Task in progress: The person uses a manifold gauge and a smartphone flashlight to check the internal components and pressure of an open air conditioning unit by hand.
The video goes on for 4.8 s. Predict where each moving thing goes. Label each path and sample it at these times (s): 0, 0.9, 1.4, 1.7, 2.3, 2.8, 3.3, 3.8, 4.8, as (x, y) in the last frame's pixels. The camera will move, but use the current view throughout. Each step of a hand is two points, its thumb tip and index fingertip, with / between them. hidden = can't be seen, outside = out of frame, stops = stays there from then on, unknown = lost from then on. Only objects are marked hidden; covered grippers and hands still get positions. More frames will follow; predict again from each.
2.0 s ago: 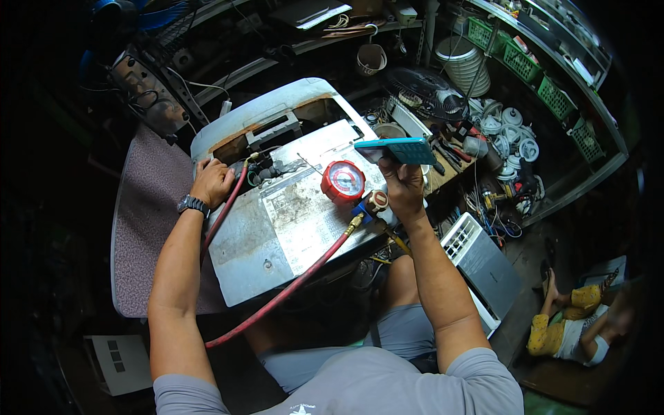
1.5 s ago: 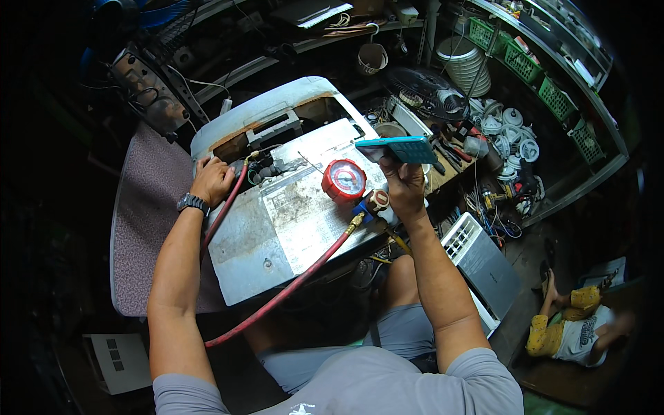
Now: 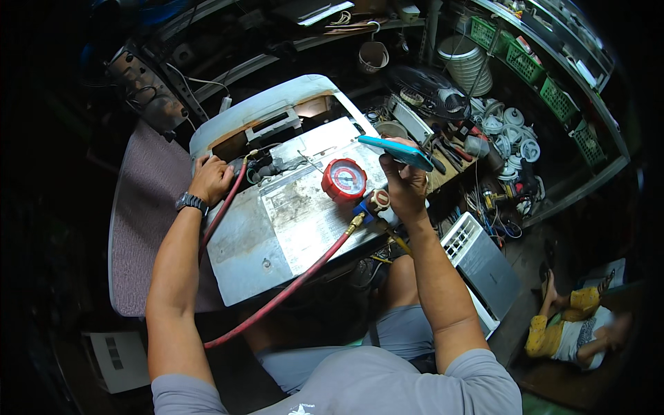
teal mobile phone: (397, 150) (419, 140) (408, 147) (403, 151) (408, 152) (426, 154) (435, 167) (463, 163) (387, 115)
left hand: (231, 168)/(226, 178) (208, 180)/(205, 184) stops
right hand: (380, 160)/(387, 144) (408, 142)/(412, 132) (402, 147)/(407, 143) (397, 152)/(403, 147) (402, 154)/(404, 152) (421, 159)/(422, 153) (429, 177)/(430, 164) (454, 172)/(456, 158) (379, 123)/(380, 118)

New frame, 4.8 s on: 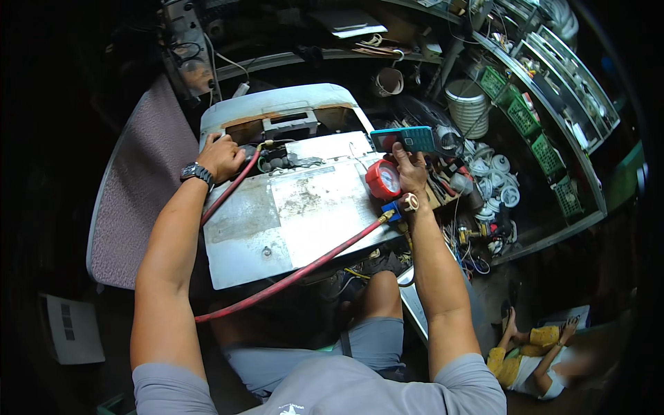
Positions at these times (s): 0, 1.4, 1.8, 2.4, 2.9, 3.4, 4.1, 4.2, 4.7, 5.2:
teal mobile phone: (403, 139) (374, 104) (372, 113) stops
right hand: (395, 145)/(395, 141) (369, 113)/(367, 109) (366, 120)/(366, 118) (365, 124)/(366, 121) stops

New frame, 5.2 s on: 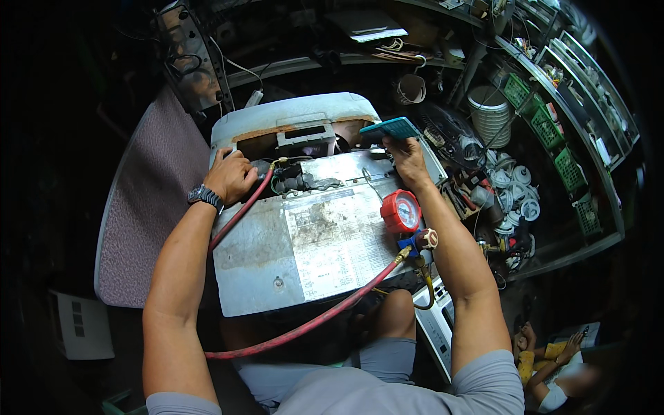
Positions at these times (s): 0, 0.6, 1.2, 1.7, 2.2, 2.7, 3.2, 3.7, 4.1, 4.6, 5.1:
teal mobile phone: (390, 130) (386, 130) (386, 129) (387, 129) (385, 129) (392, 125) (460, 201) (391, 225) (392, 221) (425, 217) (415, 219)
right hand: (383, 141)/(382, 138) (382, 141)/(381, 136) (381, 139)/(380, 136) (381, 141)/(381, 137) (379, 141)/(379, 137) (385, 136)/(386, 130) (453, 208)/(441, 197) (380, 227)/(391, 209) (378, 226)/(388, 210) (409, 216)/(399, 212) (390, 220)/(391, 217)

